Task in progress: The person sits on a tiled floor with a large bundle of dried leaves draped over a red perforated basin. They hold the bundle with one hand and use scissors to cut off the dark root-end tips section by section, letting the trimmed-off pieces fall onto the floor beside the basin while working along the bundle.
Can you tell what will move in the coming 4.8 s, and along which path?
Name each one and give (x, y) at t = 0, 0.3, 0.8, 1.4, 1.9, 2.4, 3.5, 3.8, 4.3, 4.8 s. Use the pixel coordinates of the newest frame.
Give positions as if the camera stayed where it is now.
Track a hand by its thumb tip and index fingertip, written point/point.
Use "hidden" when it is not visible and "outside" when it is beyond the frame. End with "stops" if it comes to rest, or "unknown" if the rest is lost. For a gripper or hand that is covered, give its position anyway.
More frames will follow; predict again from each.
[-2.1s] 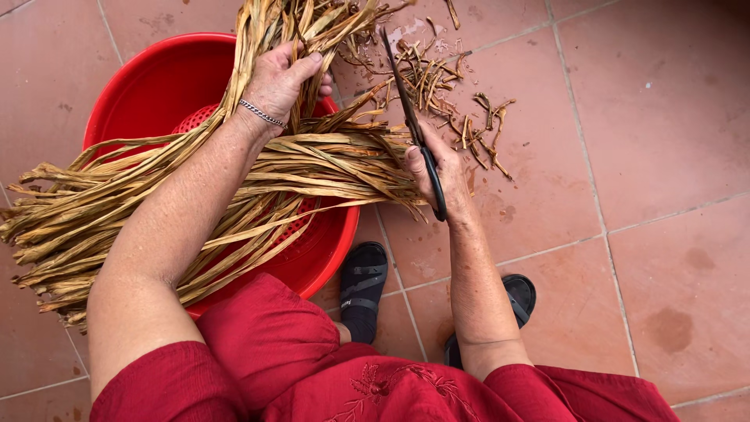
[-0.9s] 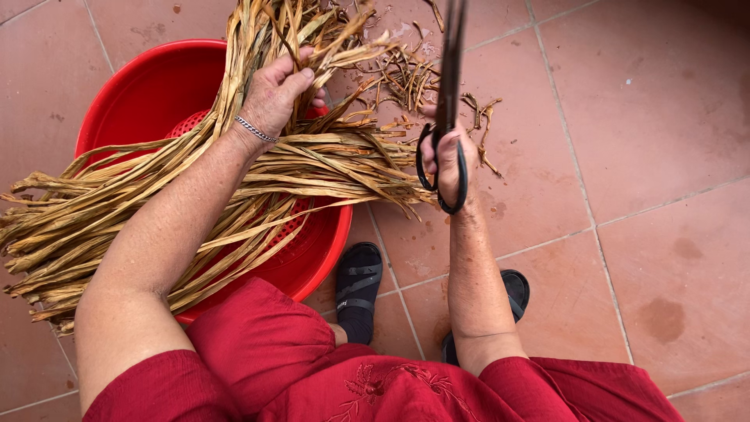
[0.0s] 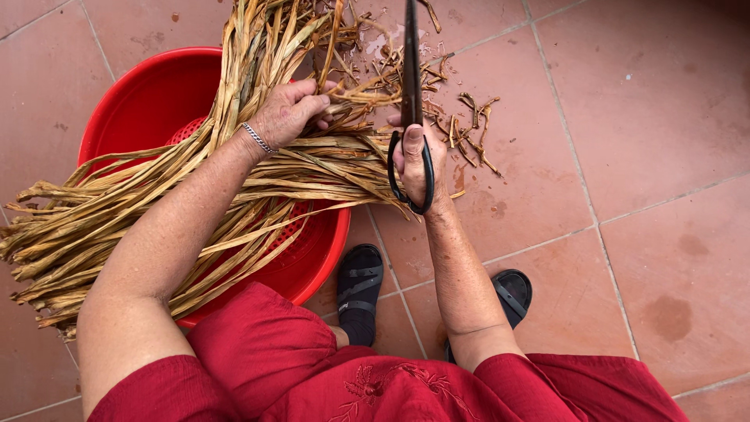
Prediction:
black scissors: (411, 121) (377, 129) (372, 136) (414, 127) (390, 130) (396, 123) (380, 136) (380, 131) (377, 118) (383, 118)
left hand: (325, 99)/(336, 88) (328, 93)/(336, 94) (325, 102)/(329, 68) (306, 73)/(307, 58) (301, 77)/(303, 68) (314, 82)/(318, 77) (282, 71)/(285, 65) (286, 81)/(290, 75) (288, 82)/(298, 79) (288, 79)/(296, 80)
right hand: (413, 126)/(391, 120) (365, 169)/(384, 120) (362, 153)/(369, 130) (424, 134)/(397, 128) (392, 151)/(392, 125) (391, 140)/(399, 105) (393, 145)/(373, 158) (391, 140)/(374, 156) (395, 122)/(359, 117) (397, 123)/(362, 127)

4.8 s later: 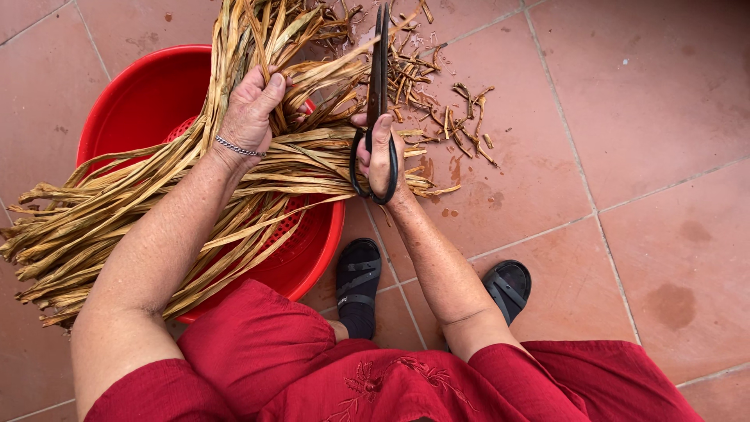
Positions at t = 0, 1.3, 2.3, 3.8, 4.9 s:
black scissors: (376, 114) (367, 129) (373, 129) (363, 142) (367, 137)
left hand: (278, 76)/(287, 78) (246, 95)/(252, 91) (212, 55)/(239, 65) (286, 88)/(283, 93) (266, 68)/(251, 57)
right hand: (390, 118)/(355, 123) (389, 125)/(351, 146) (360, 163)/(385, 120) (379, 136)/(349, 162) (374, 138)/(355, 159)

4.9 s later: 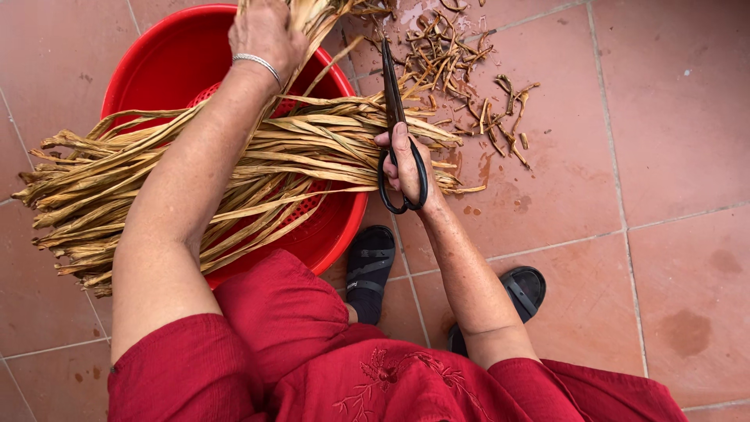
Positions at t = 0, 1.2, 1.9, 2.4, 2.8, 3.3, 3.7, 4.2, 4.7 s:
black scissors: (396, 122) (401, 109) (426, 108) (413, 100) (394, 107) (412, 108) (418, 101) (459, 100) (391, 121)
left hand: (297, 35)/(282, 22) (289, 47)/(293, 11) (286, 31)/(291, 12) (300, 53)/(306, 33) (317, 78)/(327, 65) (275, 49)/(279, 28) (294, 80)/(302, 64) (362, 143)/(364, 103) (271, 26)/outside
right hand: (403, 124)/(379, 144) (426, 125)/(383, 106) (446, 124)/(401, 103) (415, 123)/(418, 83) (393, 129)/(384, 105) (428, 131)/(393, 105) (443, 124)/(398, 100) (476, 112)/(431, 102) (404, 122)/(378, 144)

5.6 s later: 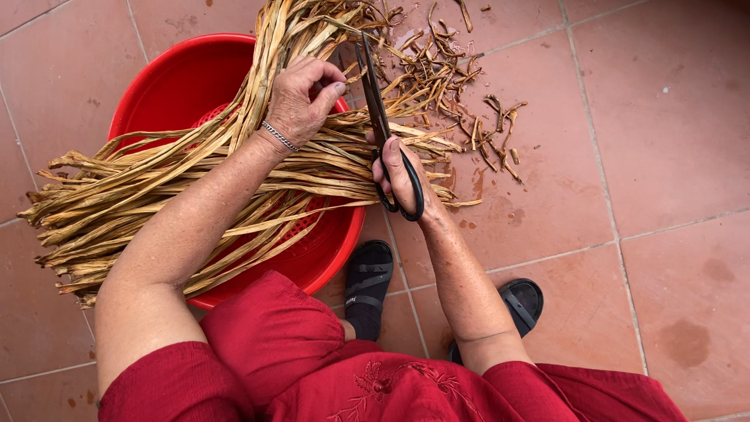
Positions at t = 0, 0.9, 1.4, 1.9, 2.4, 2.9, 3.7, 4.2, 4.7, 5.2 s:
black scissors: (382, 131) (385, 152) (389, 224) (353, 169) (374, 216) (432, 253) (504, 134) (543, 112) (478, 161) (445, 143)
bundle of long dried leaves: (232, 164) (230, 163) (233, 174) (236, 170) (240, 164) (257, 185) (270, 175) (272, 183) (265, 188) (265, 189)
left hand: (341, 86)/(338, 82) (298, 90)/(255, 69) (299, 91)/(285, 79) unknown
right hand: (394, 140)/(369, 138) (390, 158)/(375, 171) (378, 253)/(393, 224) (338, 188)/(372, 164) (368, 244)/(394, 218) (434, 288)/(441, 248) (487, 147)/(500, 149) (523, 124)/(525, 118) (477, 186)/(475, 159) (442, 179)/(452, 124)

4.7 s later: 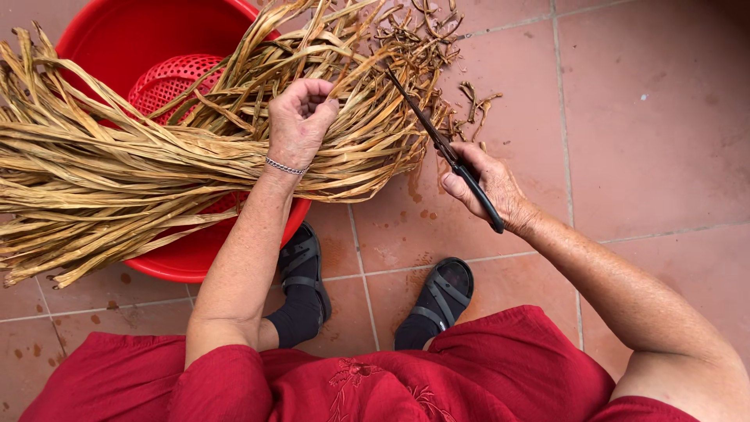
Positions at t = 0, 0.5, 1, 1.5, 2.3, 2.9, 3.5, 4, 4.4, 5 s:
black scissors: (446, 152) (413, 129) (460, 121) (420, 133) (433, 178) (413, 157) (436, 162) (423, 195) (420, 197) (455, 162)
left hand: (337, 102)/(335, 90) (345, 114)/(344, 99) (330, 101)/(329, 87) (332, 99)/(336, 92) (357, 118)/(344, 106) (350, 112)/(348, 105) (303, 50)/(304, 51) (322, 78)/(322, 58) (363, 107)/(357, 80) (351, 60)/(362, 64)
right hand: (441, 178)/(445, 150) (406, 166)/(423, 110) (444, 143)/(446, 128) (423, 147)/(413, 141) (422, 195)/(436, 182) (408, 174)/(409, 149) (421, 176)/(435, 157) (418, 224)/(436, 194) (414, 225)/(435, 197) (443, 190)/(451, 149)

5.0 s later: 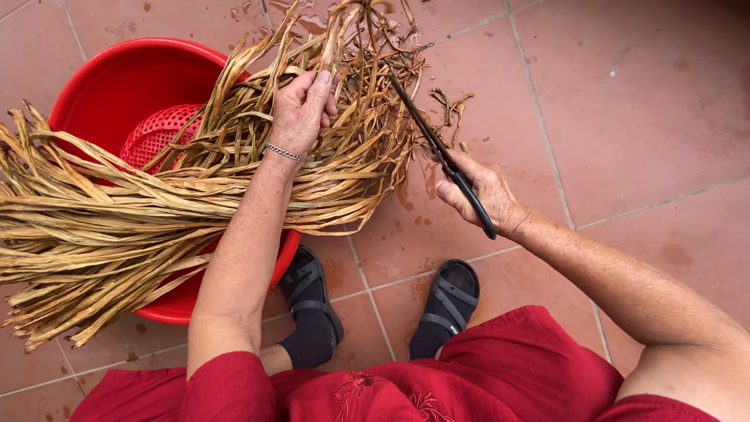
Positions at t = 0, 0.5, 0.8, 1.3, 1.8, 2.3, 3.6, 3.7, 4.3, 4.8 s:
black scissors: (444, 158) (432, 164) (428, 152) (437, 126) (462, 122) (429, 144) (444, 147) (439, 145) (445, 124) (406, 197)
left hand: (328, 78)/(339, 81) (334, 87)/(330, 82) (326, 84)/(328, 82) (327, 101)/(329, 97) (325, 92)/(332, 92) (339, 99)/(338, 96) (330, 95)/(330, 90) (332, 97)/(333, 92) (324, 87)/(314, 75) (284, 79)/(298, 51)
right hand: (436, 188)/(438, 147) (428, 169)/(433, 181) (433, 163)/(423, 141) (451, 129)/(419, 126) (460, 128)/(448, 137) (425, 169)/(428, 131) (442, 173)/(439, 144) (441, 163)/(439, 138) (433, 141)/(435, 135) (402, 222)/(424, 198)

